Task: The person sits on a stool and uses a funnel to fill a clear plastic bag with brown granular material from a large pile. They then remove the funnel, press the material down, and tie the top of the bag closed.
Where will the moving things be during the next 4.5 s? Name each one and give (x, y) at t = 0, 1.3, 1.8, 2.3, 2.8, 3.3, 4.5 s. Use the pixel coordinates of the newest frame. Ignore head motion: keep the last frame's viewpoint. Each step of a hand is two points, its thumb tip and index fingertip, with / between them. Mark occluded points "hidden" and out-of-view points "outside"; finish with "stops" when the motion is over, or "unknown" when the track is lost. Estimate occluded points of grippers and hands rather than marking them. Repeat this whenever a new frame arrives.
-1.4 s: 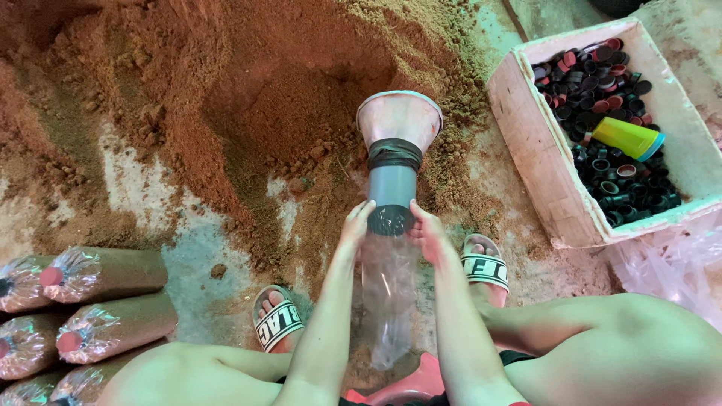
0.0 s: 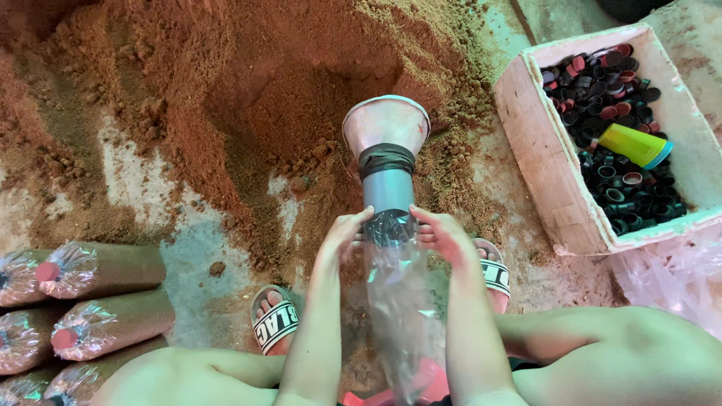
clear plastic bag: (400, 310) (396, 304) (393, 302) (391, 298) (387, 297) (378, 297) (399, 307)
left hand: (376, 207)/(365, 216) (372, 204)/(352, 178) (375, 210)/(371, 180) (374, 203)/(371, 181) (369, 195)/(371, 175) (370, 193)/(367, 175) (390, 187)/(362, 189)
right hand: (406, 209)/(409, 222) (409, 205)/(408, 214) (415, 201)/(409, 210) (413, 200)/(408, 210) (410, 194)/(407, 206) (404, 196)/(404, 210) (397, 191)/(416, 206)

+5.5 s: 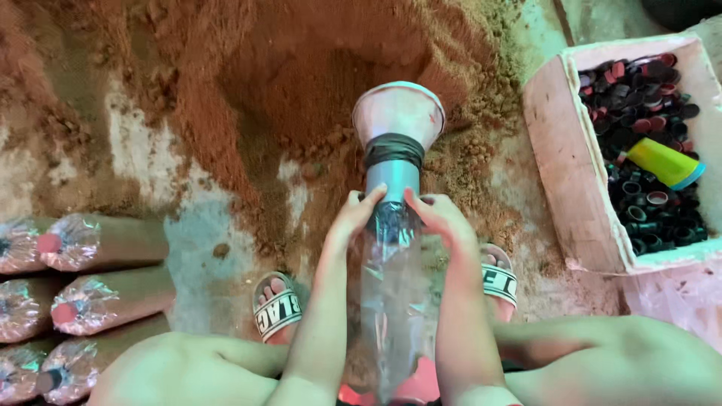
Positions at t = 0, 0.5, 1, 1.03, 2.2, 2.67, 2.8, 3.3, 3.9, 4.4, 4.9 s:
metal funnel with taped gray pipe: (395, 149) (391, 161) (381, 160) (381, 162) (362, 198) (355, 177) (357, 171) (346, 135) (339, 104) (337, 101) (334, 76)
clear plastic bag: (391, 304) (408, 314) (399, 318) (401, 320) (390, 319) (385, 305) (389, 299) (382, 265) (372, 222) (370, 220) (375, 207)
left hand: (392, 187)/(368, 197) (406, 189)/(371, 201) (399, 205)/(362, 211) (399, 208)/(362, 214) (369, 249)/(344, 230) (365, 230)/(339, 210) (371, 228)/(339, 204) (358, 192)/(331, 175) (354, 161)/(322, 145) (354, 160)/(321, 138) (361, 155)/(310, 110)
right hand: (395, 191)/(408, 209) (402, 193)/(427, 207) (391, 204)/(406, 210) (392, 206)/(407, 212) (351, 253)/(393, 230) (348, 230)/(384, 210) (348, 220)/(382, 204) (338, 187)/(375, 169) (331, 151)/(366, 135) (325, 147)/(362, 129) (321, 137)/(366, 88)

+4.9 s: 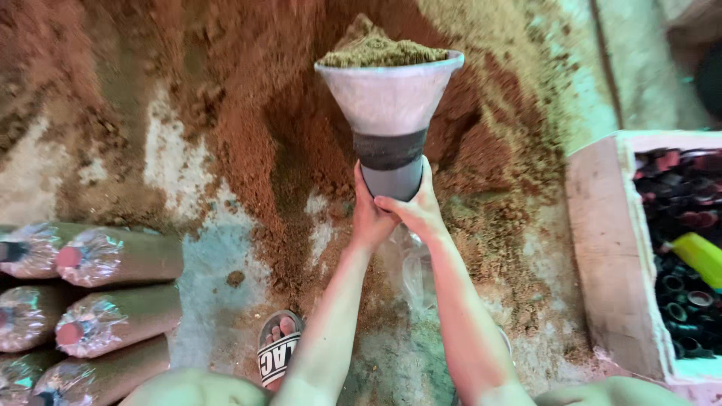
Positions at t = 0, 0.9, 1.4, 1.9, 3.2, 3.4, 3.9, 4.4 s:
metal funnel with taped gray pipe: (389, 133) (459, 190) (439, 183) (437, 184) (430, 240) (423, 229) (426, 216) (433, 187)
clear plastic bag: (411, 268) (434, 328) (427, 316) (438, 362) (410, 363) (410, 349) (413, 346) (428, 322)
left hand: (402, 212)/(358, 161) (445, 291)/(379, 209) (435, 278)/(372, 206) (466, 315)/(360, 196) (439, 296)/(401, 266) (445, 292)/(395, 254) (430, 275)/(401, 238) (429, 247)/(404, 211)
right hand: (368, 192)/(417, 148) (407, 283)/(485, 205) (408, 279)/(473, 203) (439, 351)/(507, 209) (442, 297)/(433, 298) (433, 273)/(432, 272) (402, 261)/(444, 254) (412, 229)/(450, 225)

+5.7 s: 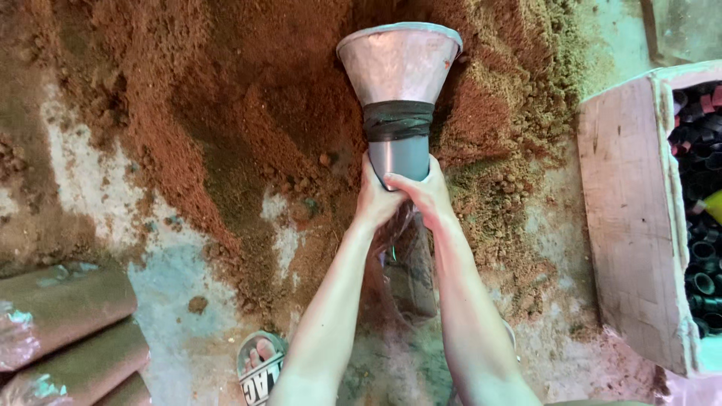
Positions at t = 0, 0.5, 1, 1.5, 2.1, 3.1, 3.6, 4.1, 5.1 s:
metal funnel with taped gray pipe: (398, 108) (399, 123) (406, 175) (426, 311) outside (458, 383) (386, 271) (376, 254) (350, 242)
clear plastic bag: (408, 265) (404, 273) (407, 330) outside outside outside outside (386, 399) (382, 380)
left hand: (414, 187)/(369, 148) (414, 212)/(359, 156) (420, 278)/(335, 220) outside/(287, 360) outside/(290, 403) outside outside/(347, 339) outside/(334, 299) (384, 377)/(315, 269)
right hand: (379, 176)/(416, 152) (378, 202)/(419, 150) (381, 287)/(453, 187) (378, 395)/(467, 287) outside/(511, 387) outside/(444, 354) (426, 333)/(422, 292) (398, 341)/(397, 270) (400, 326)/(392, 266)

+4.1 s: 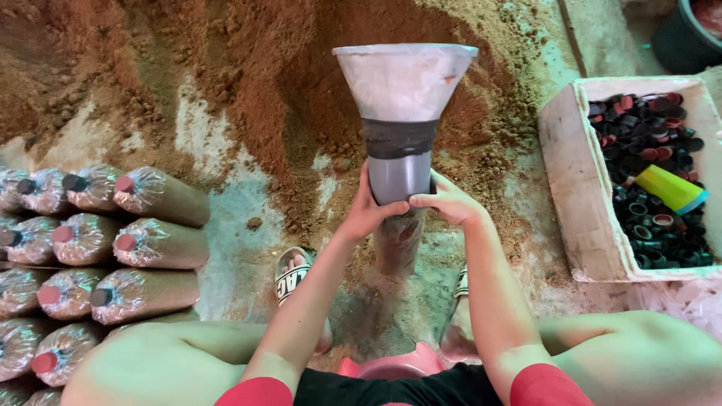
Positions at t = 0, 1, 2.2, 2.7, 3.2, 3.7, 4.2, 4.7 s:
metal funnel with taped gray pipe: (400, 124) (385, 125) (419, 128) (412, 127) (424, 117) (426, 104) (441, 101) (443, 108)
clear plastic bag: (397, 244) (394, 237) (392, 244) (393, 239) (392, 236) (390, 227) stops
left hand: (415, 207)/(371, 156) (399, 205)/(359, 151) (390, 220)/(371, 151) (386, 197)/(377, 153) (365, 175)/(375, 166) (367, 177)/(377, 178) (378, 183)/(387, 168) (375, 179)/(388, 166)
right hand: (408, 206)/(409, 169) (410, 199)/(407, 162) (404, 207)/(405, 175) (403, 210)/(416, 159) (407, 203)/(420, 171) (407, 198)/(420, 163) (423, 196)/(431, 162) (425, 203)/(434, 163)

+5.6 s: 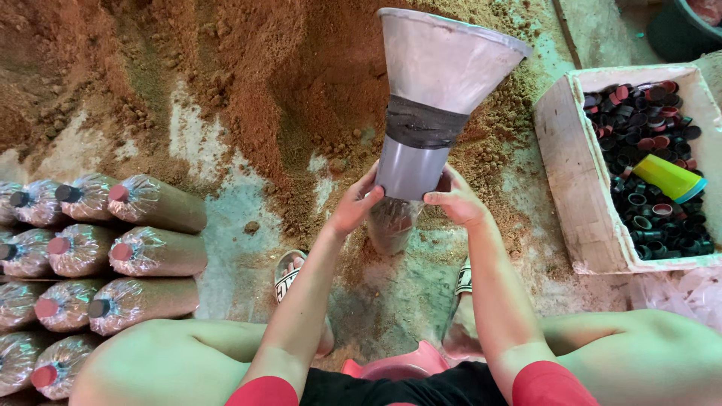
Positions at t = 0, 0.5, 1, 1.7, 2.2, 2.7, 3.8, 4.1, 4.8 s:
metal funnel with taped gray pipe: (429, 107) (421, 115) (430, 109) (427, 108) (416, 105) (413, 96) (407, 142) (399, 144) (405, 123)
clear plastic bag: (390, 226) (390, 227) (390, 227) (389, 226) (392, 221) (389, 213) (385, 258) (386, 255) (386, 237)
left hand: (384, 189)/(380, 161) (382, 194)/(380, 159) (382, 199)/(379, 161) (374, 188)/(376, 165) (373, 175)/(376, 157) (371, 156)/(376, 144) (370, 184)/(370, 192) (374, 187)/(372, 202) (374, 174)/(377, 185)
right hand: (419, 201)/(422, 161) (415, 203)/(422, 153) (417, 202)/(420, 157) (417, 198)/(420, 161) (414, 190)/(422, 142) (404, 178)/(416, 137) (406, 189)/(405, 184) (401, 189)/(404, 179) (419, 193)/(412, 183)

